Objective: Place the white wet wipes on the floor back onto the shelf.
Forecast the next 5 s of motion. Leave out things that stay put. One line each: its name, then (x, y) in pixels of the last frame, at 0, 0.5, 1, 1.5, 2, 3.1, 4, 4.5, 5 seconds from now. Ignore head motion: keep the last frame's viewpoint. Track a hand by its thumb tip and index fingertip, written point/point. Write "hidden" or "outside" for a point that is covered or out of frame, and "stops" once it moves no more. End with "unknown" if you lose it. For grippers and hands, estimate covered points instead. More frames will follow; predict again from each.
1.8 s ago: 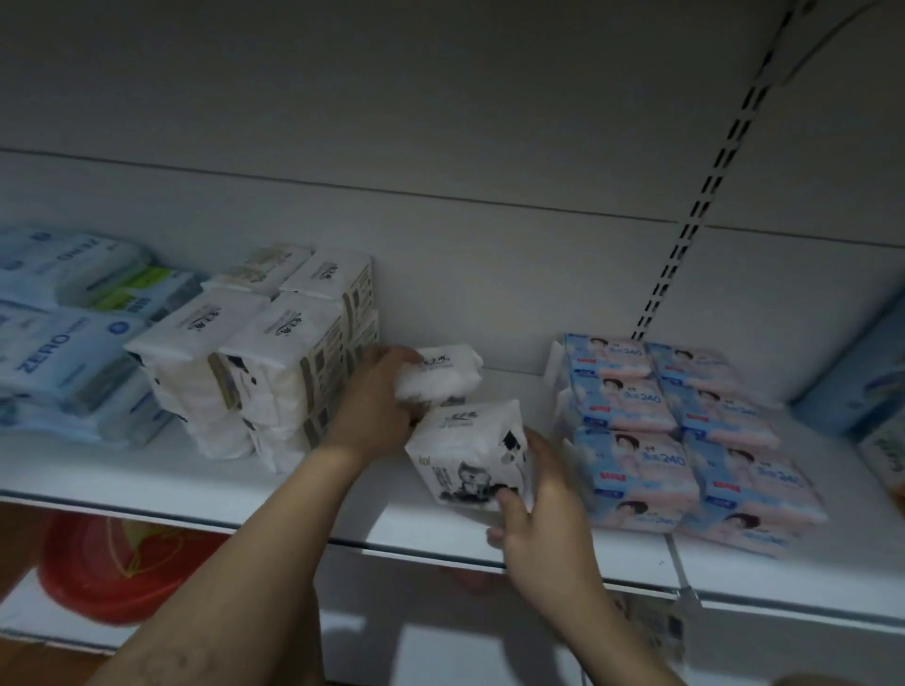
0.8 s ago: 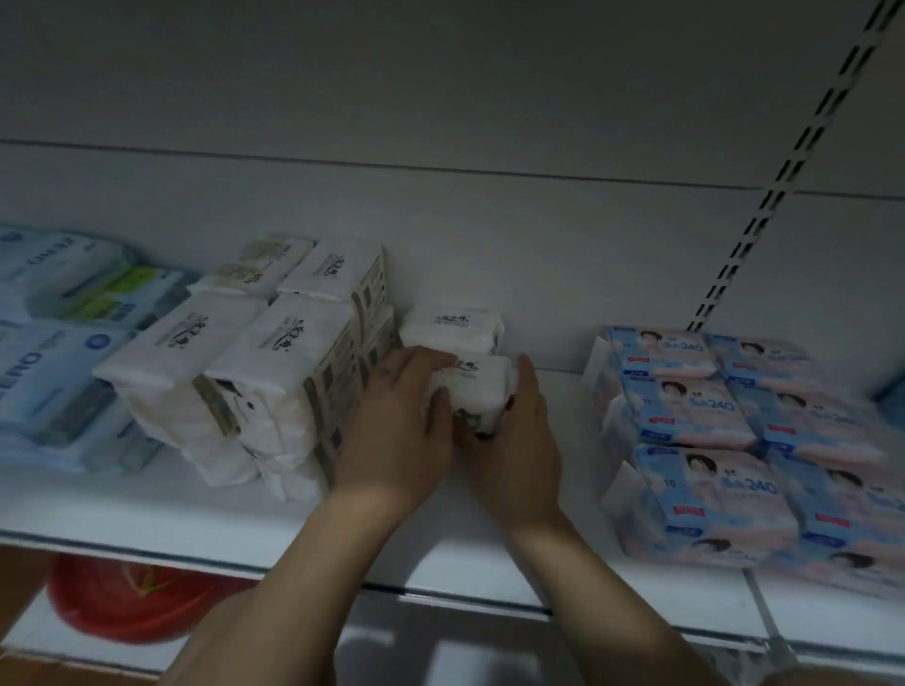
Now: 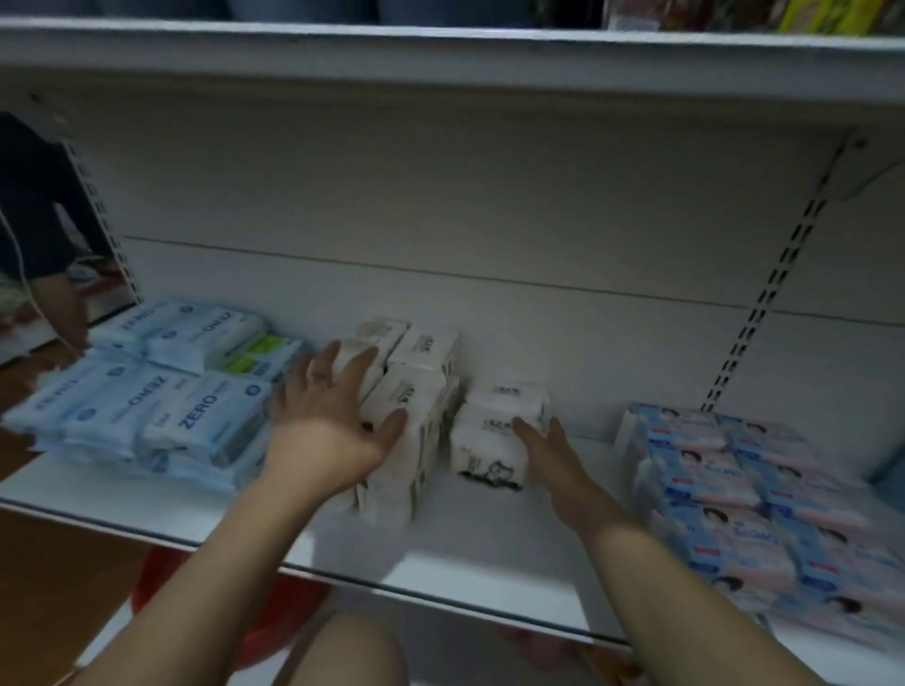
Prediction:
white wet wipes pack: (407, 410) (407, 410) (423, 438) (568, 430) (581, 480) (576, 413) stops
white wet wipes pack: (427, 354) (427, 354) (427, 354) (427, 354) (427, 354) (423, 368) (556, 468) (579, 543) (557, 466)
white wet wipes pack: (341, 408) (341, 408) (341, 408) (341, 408) (341, 408) (366, 389) (404, 393) (488, 531) (494, 515)
left hand: (402, 408)/(369, 349) (375, 389)/(354, 366) (376, 423)/(369, 374) (536, 431)/(504, 406) (523, 480)/(522, 427) (395, 408)/(353, 346) (414, 430)/(386, 357) (491, 525)/(446, 496) (492, 494)/(457, 496)
right hand: (512, 413)/(549, 411) (456, 365)/(487, 328) (389, 413)/(434, 354) (573, 462)/(576, 398) (592, 506)/(595, 442) (418, 369)/(438, 321) (580, 448)/(571, 421) (584, 559)/(594, 512) (594, 493)/(575, 455)

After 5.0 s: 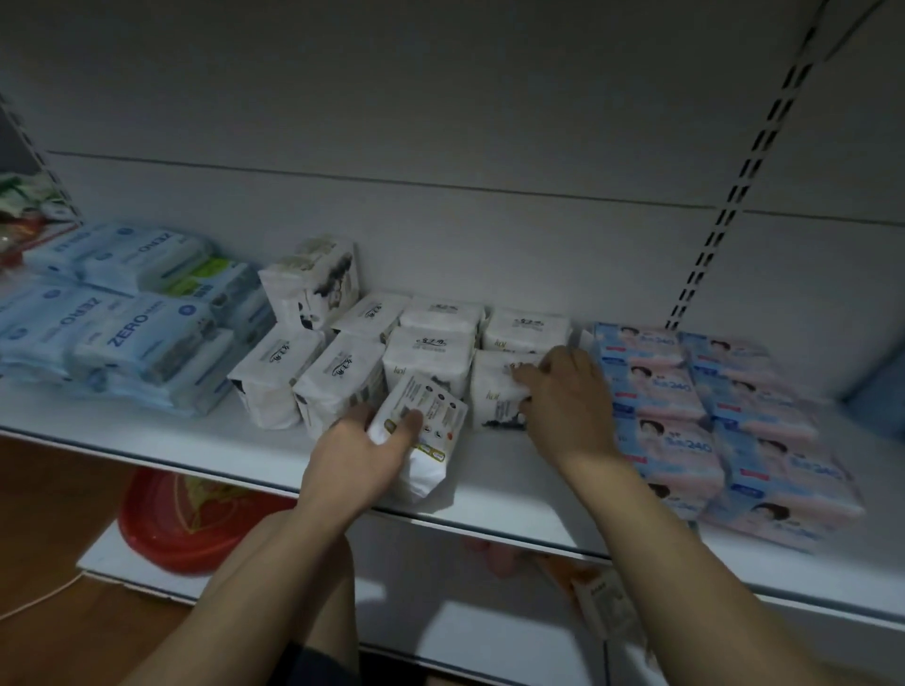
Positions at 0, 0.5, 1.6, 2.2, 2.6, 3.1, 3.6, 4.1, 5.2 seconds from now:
white wet wipes pack: (505, 388) (499, 374) (516, 369) stops
white wet wipes pack: (420, 429) (424, 436) (451, 422) (441, 431) (417, 410) stops
white wet wipes pack: (339, 382) (339, 382) (339, 382) (339, 382) (346, 377) (318, 398) (368, 410) (477, 426) (506, 431)
left hand: (417, 408)/(393, 413) (408, 401)/(400, 411) (443, 446)/(427, 390) (415, 442)/(422, 404) (359, 413)/(316, 357) (312, 399)/(271, 370) (330, 406)/(363, 429) (419, 370)/(477, 414) (430, 411)/(396, 341)
right hand: (536, 411)/(520, 375) (504, 405)/(496, 348) (430, 477)/(445, 425) (455, 463)/(467, 391) (434, 455)/(442, 411) (437, 445)/(439, 402) (376, 484)/(421, 358) (506, 432)/(530, 376) (514, 436)/(556, 364)

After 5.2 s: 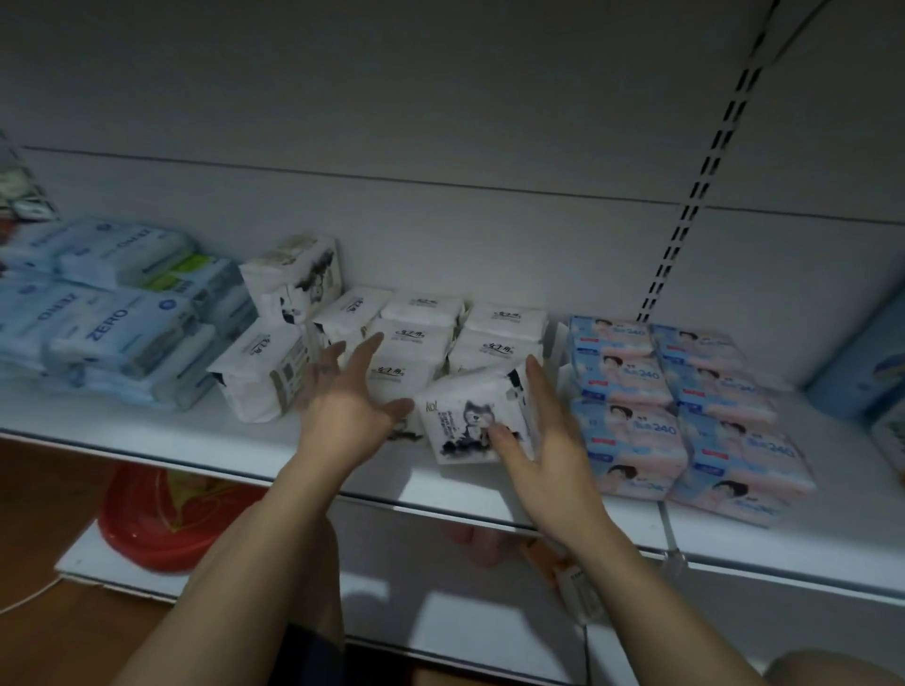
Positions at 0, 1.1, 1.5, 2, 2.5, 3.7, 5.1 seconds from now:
white wet wipes pack: (400, 392) (392, 394) (395, 389) (379, 392) stops
white wet wipes pack: (479, 413) (473, 400) stops
white wet wipes pack: (263, 368) (263, 368) (263, 368) (263, 368) (263, 368) (263, 368) (254, 352)
left hand: (409, 399)/(376, 332) (400, 419)/(362, 348) (422, 405)/(388, 341) (431, 322)/(427, 289) (436, 326)/(432, 297) (399, 409)/(406, 353) (273, 383)/(245, 337)
right hand: (488, 419)/(527, 350) (488, 459)/(487, 396) (471, 423)/(502, 386) (476, 328)/(508, 301) (465, 333)/(484, 308) (458, 443)/(463, 374) (285, 405)/(304, 326)

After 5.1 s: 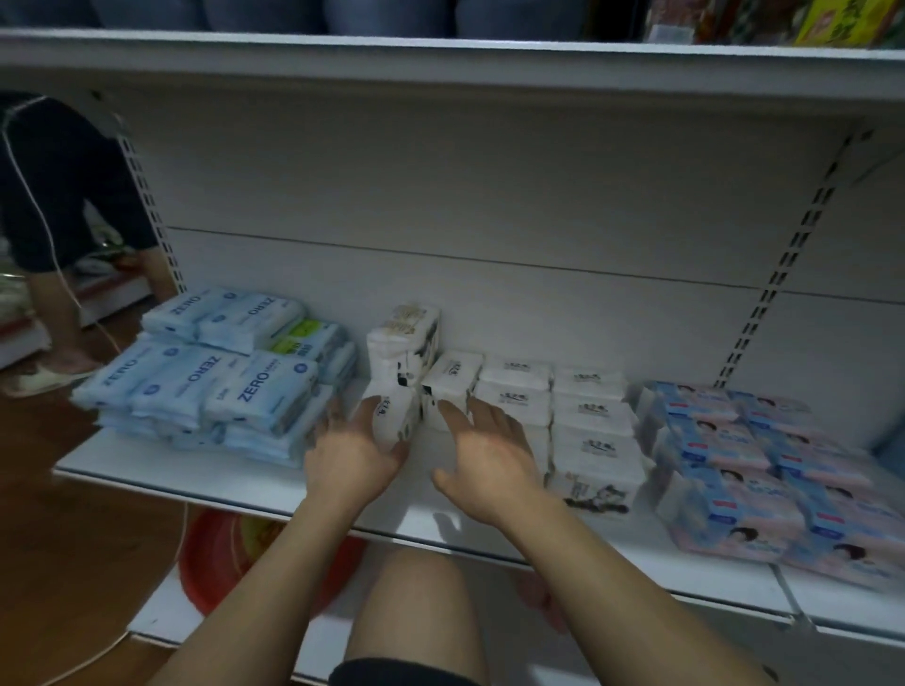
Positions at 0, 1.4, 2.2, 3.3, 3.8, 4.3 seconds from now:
white wet wipes pack: (389, 414) (548, 375) (535, 326) (525, 335) stops
white wet wipes pack: (404, 344) (404, 344) (404, 344) (471, 339) (586, 341) (590, 355)
white wet wipes pack: hidden (417, 387) (417, 387) (417, 387) (417, 387) (417, 363)
left hand: (404, 443)/(373, 399) (537, 361)/(523, 348) (483, 316)/(480, 263) (457, 314)/(468, 321) (558, 364)/(539, 350) (440, 382)/(412, 348)
right hand: (433, 466)/(443, 392) (572, 370)/(568, 378) (541, 339)/(556, 301) (508, 375)/(524, 280) (592, 349)/(622, 317) (606, 366)/(605, 334)

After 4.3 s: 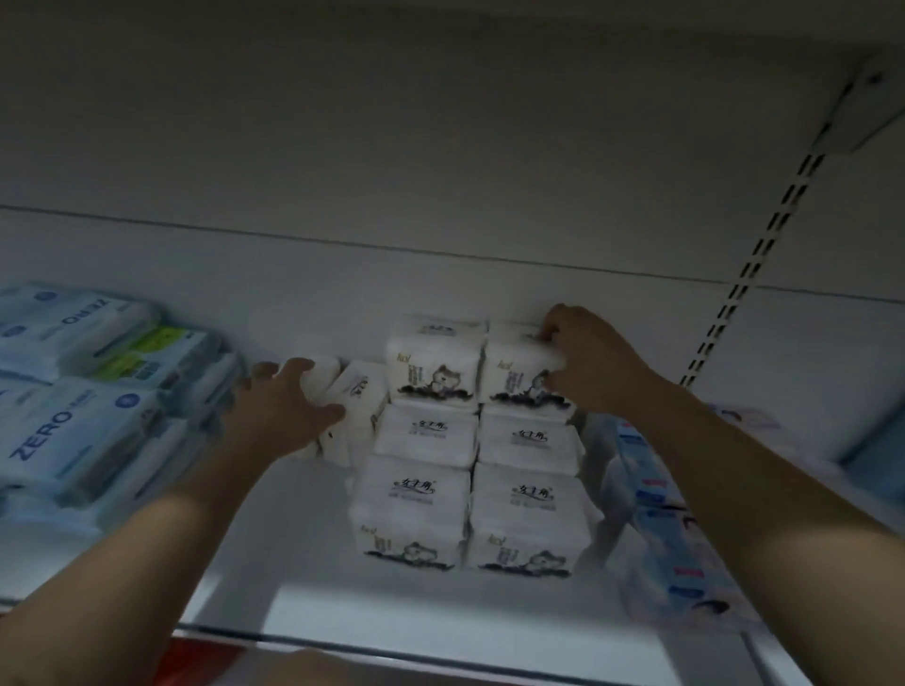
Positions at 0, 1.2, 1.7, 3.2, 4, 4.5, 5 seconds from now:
white wet wipes pack: (308, 385) (298, 345) (487, 475) (412, 436) (411, 451) (415, 440) (327, 435)
white wet wipes pack: (353, 407) (353, 407) hidden (317, 444) (287, 432) (341, 398) (342, 392)
left hand: (341, 408)/(307, 363) (241, 340)/(250, 309) (418, 443)/(431, 370) (287, 415)/(291, 382) (298, 417)/(278, 403) (349, 410)/(313, 371) (319, 474)/(311, 357)
right hand: (545, 385)/(545, 343) (357, 366)/(389, 342) (511, 455)/(527, 409) (464, 425)/(469, 407) (456, 441)/(460, 422) (458, 439)/(466, 418) (381, 434)/(386, 420)

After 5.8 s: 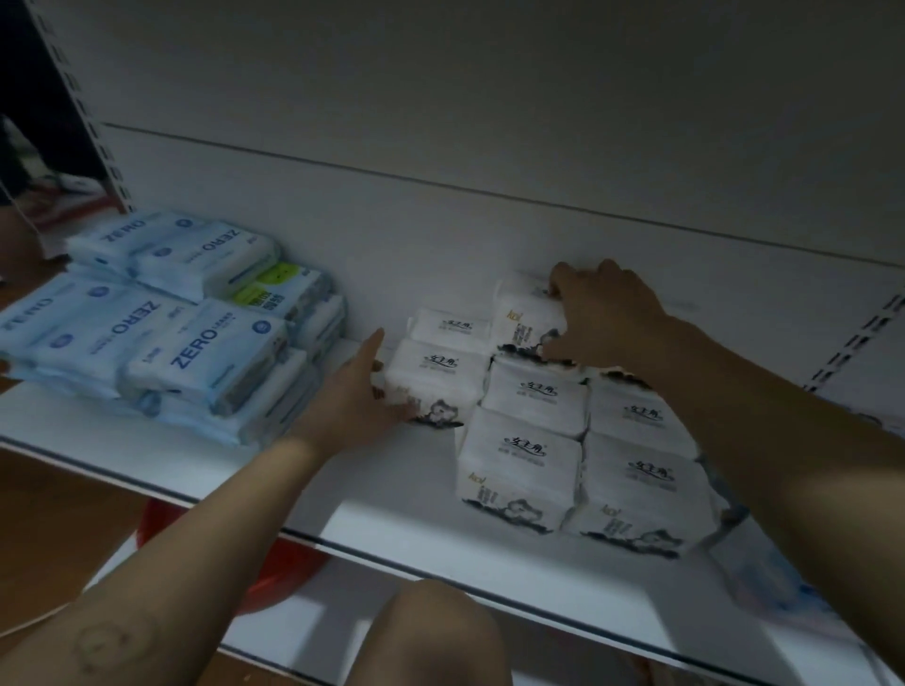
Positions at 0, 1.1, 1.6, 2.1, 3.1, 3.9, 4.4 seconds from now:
white wet wipes pack: (530, 320) (413, 436) (420, 444) (418, 440) (410, 440) stops
white wet wipes pack: hidden (625, 342) (455, 289) (446, 300) (452, 297) (416, 337) (416, 337)
left hand: (415, 406)/(378, 328) (402, 454)/(405, 400) (443, 396)/(427, 357) (435, 386)/(416, 346) (430, 308)/(409, 304) outside outside
right hand: (538, 345)/(555, 284) (634, 379)/(635, 302) (464, 317)/(474, 261) (472, 329)/(471, 244) (484, 320)/(501, 309) (169, 615)/(315, 382) unknown

